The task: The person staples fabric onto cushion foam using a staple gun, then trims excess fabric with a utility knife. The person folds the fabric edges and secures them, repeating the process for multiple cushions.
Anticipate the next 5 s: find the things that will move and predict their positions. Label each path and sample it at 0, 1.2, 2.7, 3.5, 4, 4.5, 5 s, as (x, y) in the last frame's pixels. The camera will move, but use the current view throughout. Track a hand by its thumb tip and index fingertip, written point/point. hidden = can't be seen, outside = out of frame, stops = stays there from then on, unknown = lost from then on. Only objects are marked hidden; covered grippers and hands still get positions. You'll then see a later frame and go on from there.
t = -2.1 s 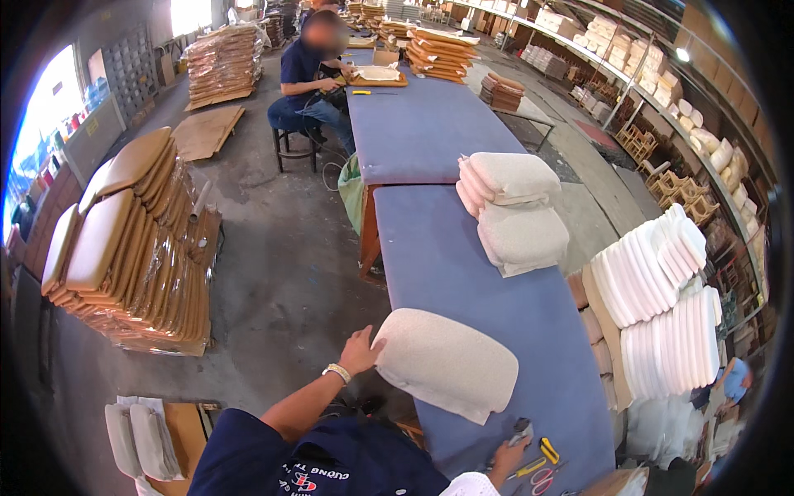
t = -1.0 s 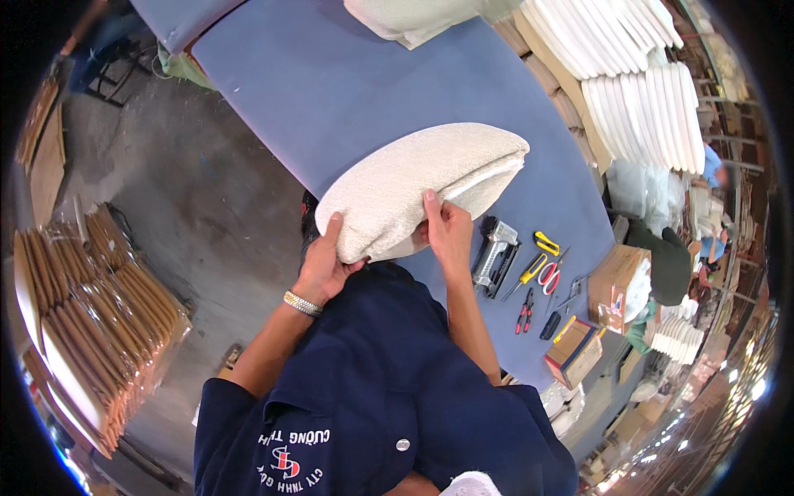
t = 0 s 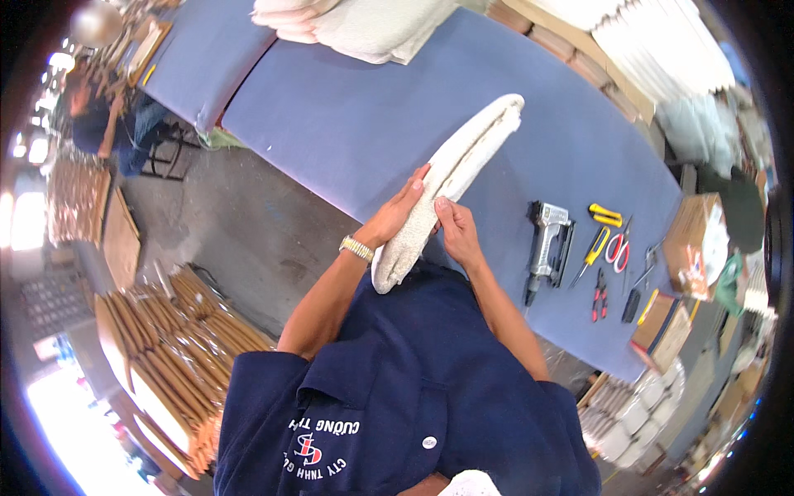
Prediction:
silver pneumatic staple gun: (548, 246) (549, 244) (466, 244) (463, 253) (462, 254) (452, 258) (449, 263)
left hand: (421, 179)/(424, 167) (442, 221)/(416, 180) (435, 243)/(421, 185) (430, 253)/(412, 197) unknown
right hand: (439, 198)/(428, 219) (546, 241)/(567, 216) (462, 266)/(460, 221) (459, 274)/(457, 230) (459, 274)/(456, 234) (450, 276)/(448, 234) (448, 282)/(445, 241)

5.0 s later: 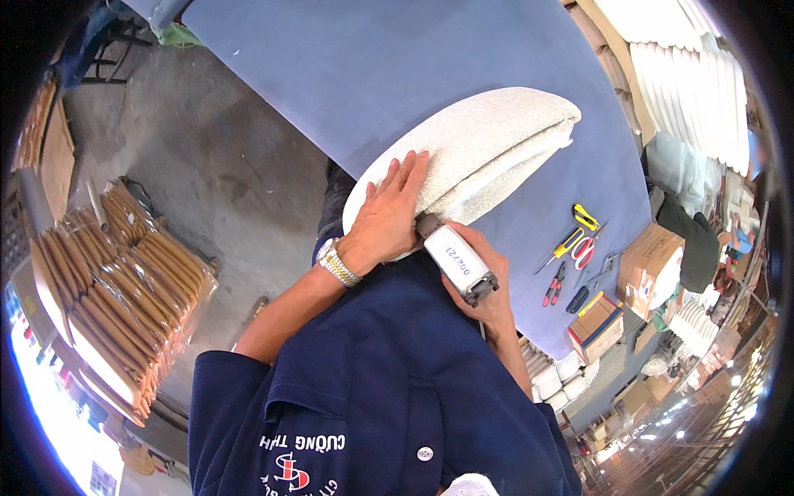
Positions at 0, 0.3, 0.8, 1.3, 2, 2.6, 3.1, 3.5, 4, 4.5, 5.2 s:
beige fabric-covered cushion: (464, 157) (462, 160) (460, 160) (460, 159) (456, 162) (454, 163) (453, 168) (450, 167) (457, 163) (452, 162) (461, 156)
silver pneumatic staple gun: (458, 259) (458, 256) (455, 257) (444, 260) (437, 265) (429, 268) (428, 266) (428, 274) (419, 278) (416, 279) (488, 242)
left hand: (414, 224)/(423, 154) (417, 246)/(431, 158) (402, 229)/(392, 163) (402, 235)/(393, 171) (406, 230)/(392, 169) (387, 232)/(378, 173) (390, 243)/(381, 175) (383, 245)/(382, 185) (371, 244)/(389, 195) (378, 241)/(361, 184) (377, 234)/(365, 184)
right hand: (442, 268)/(450, 223) (443, 263)/(448, 221) (441, 262)/(447, 222) (432, 267)/(438, 226) (424, 274)/(430, 232) (419, 276)/(424, 233) (418, 269)/(423, 232) (419, 274)/(423, 237) (409, 281)/(413, 240) (410, 281)/(413, 242) (468, 251)/(487, 222)

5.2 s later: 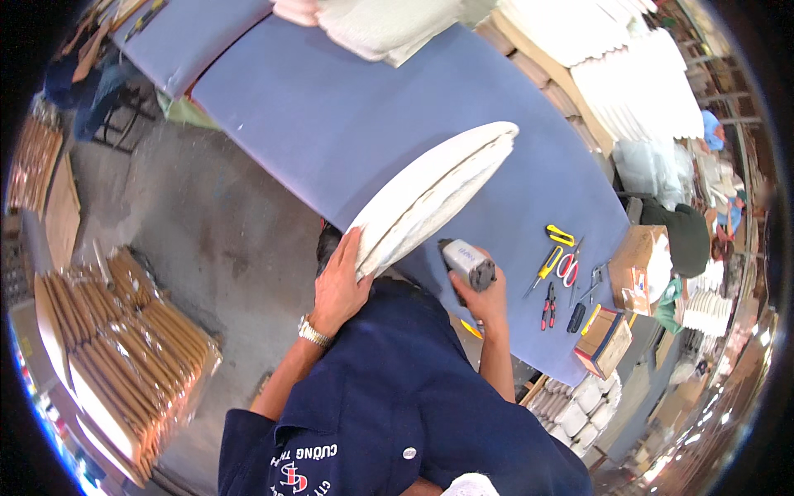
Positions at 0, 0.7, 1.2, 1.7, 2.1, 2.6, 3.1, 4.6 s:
beige fabric-covered cushion: (429, 195) (418, 159) (429, 164) (362, 201) (411, 175) (400, 170) (408, 167) (423, 161)
silver pneumatic staple gun: (466, 263) (500, 255) stops
yellow and black utility knife: (560, 236) (560, 236) (547, 244) (460, 224) (515, 224) (470, 216) (547, 131) (456, 76)
left hand: (368, 273)/(354, 229) (401, 192)/(384, 151) (426, 181)/(418, 147) (367, 204)/(387, 162) (413, 178)/(436, 189) (390, 151)/(402, 118) (424, 80)/(403, 84) (416, 80)/(415, 92)
right hand: (452, 278)/(464, 250) (545, 253)/(552, 247) (554, 223)/(557, 224) (451, 226)/(456, 222) (498, 217)/(502, 211) (471, 199)/(469, 186) (527, 142)/(516, 113) (436, 89)/(438, 74)

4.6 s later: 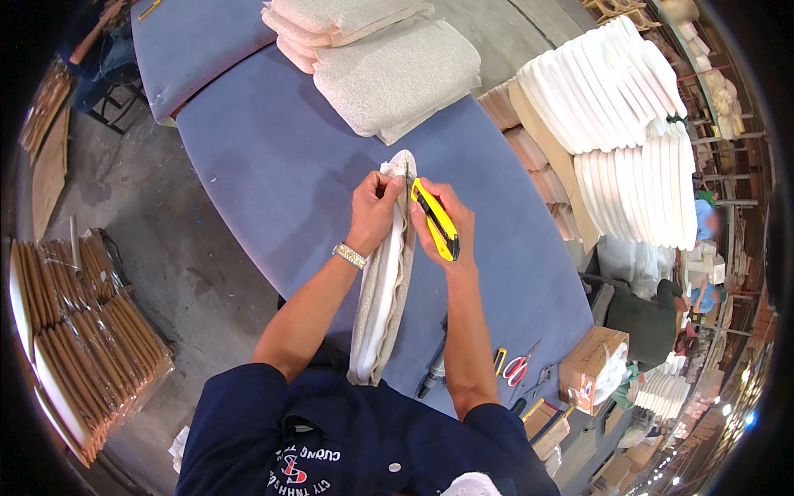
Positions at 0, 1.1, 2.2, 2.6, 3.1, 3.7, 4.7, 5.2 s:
yellow and black utility knife: (435, 219) (433, 269) (435, 230) (430, 217) (427, 226) (429, 246) (428, 267) (416, 320)
left hand: (400, 179)/(396, 191) (393, 181)/(384, 195) (395, 188)/(387, 202) (387, 181)/(379, 193) (379, 179)/(371, 192) (401, 182)/(389, 186) (394, 178)/(385, 185) (380, 172)/(381, 181)
right hand: (416, 204)/(423, 186) (415, 252)/(424, 234) (416, 215)/(425, 200) (415, 200)/(427, 181) (412, 208)/(421, 192) (413, 229)/(425, 212) (412, 248)/(422, 230) (400, 300)/(410, 283)

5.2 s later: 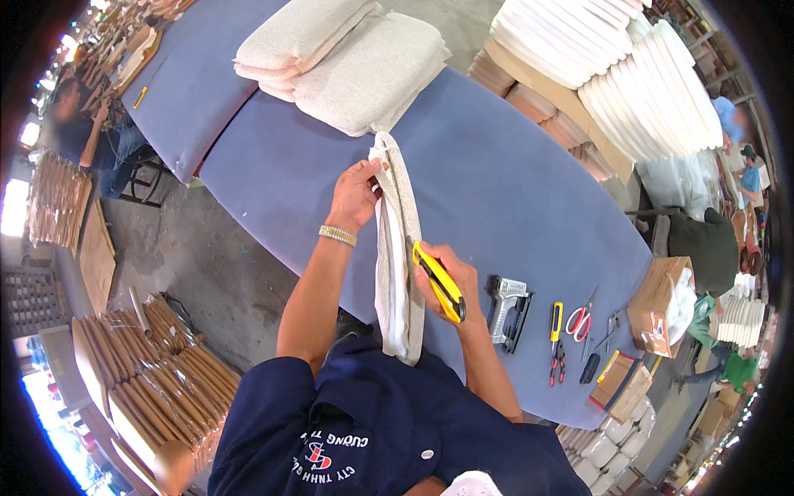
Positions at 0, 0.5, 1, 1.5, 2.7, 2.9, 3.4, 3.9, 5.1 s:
yellow and black utility knife: (438, 281) (442, 284) (423, 280) (425, 278) (454, 321) (449, 320) (437, 331) (452, 329) (453, 329)
beige fabric strip: hidden hidden hidden hidden (442, 212) (467, 231) (414, 231) (423, 231) (431, 230)
left hand: (374, 161)/(377, 167) (404, 178)/(399, 187) (390, 207)/(380, 203) (390, 195)/(385, 197) (436, 202)/(430, 209) (458, 218)/(451, 218) (418, 253)/(399, 250) (422, 244)/(413, 249) (426, 242)/(422, 246)
right hand: (417, 266)/(422, 247) (416, 270)/(420, 251) (398, 265)/(405, 252) (401, 260)/(407, 242) (441, 296)/(447, 282) (434, 299)/(440, 282) (417, 309)/(426, 289) (432, 308)/(439, 288) (437, 306)/(445, 288)

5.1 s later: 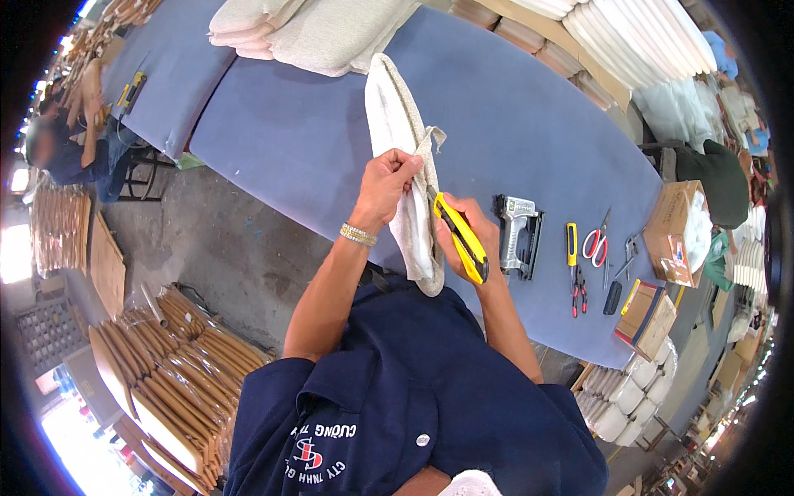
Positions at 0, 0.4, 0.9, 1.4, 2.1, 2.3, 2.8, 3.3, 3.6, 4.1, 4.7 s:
beige fabric-covered cushion: (407, 174) (417, 176) (416, 167) (399, 174) (417, 171) (418, 172) (413, 172) (394, 167) (364, 177) stops
yellow and black utility knife: (460, 238) (469, 272) (464, 286) (450, 288) (467, 298) (468, 307) (456, 317) (561, 245) (547, 231) stops
beige fabric strip: (424, 146) (433, 148) (438, 174) (415, 180) (419, 173) (417, 173) (407, 179) (370, 173) (304, 199) (392, 270) (388, 334)
left hand: (421, 159)/(417, 165) (428, 159)/(424, 166) (434, 181)/(429, 185) (428, 227)/(412, 223) (427, 205)/(421, 215) (427, 203)/(421, 212) (400, 178)/(400, 192) (377, 182)/(367, 195) (328, 201)/(321, 207) (399, 305)/(396, 298) (349, 368)/(357, 358)
right hand: (440, 221)/(447, 201) (450, 257)/(457, 237) (444, 272)/(452, 252) (429, 276)/(437, 254) (447, 281)/(456, 262) (447, 290)/(456, 272) (434, 307)/(440, 286) (540, 254)/(557, 261) (502, 225)/(511, 212) (403, 270)/(390, 260) (385, 348)/(385, 342)

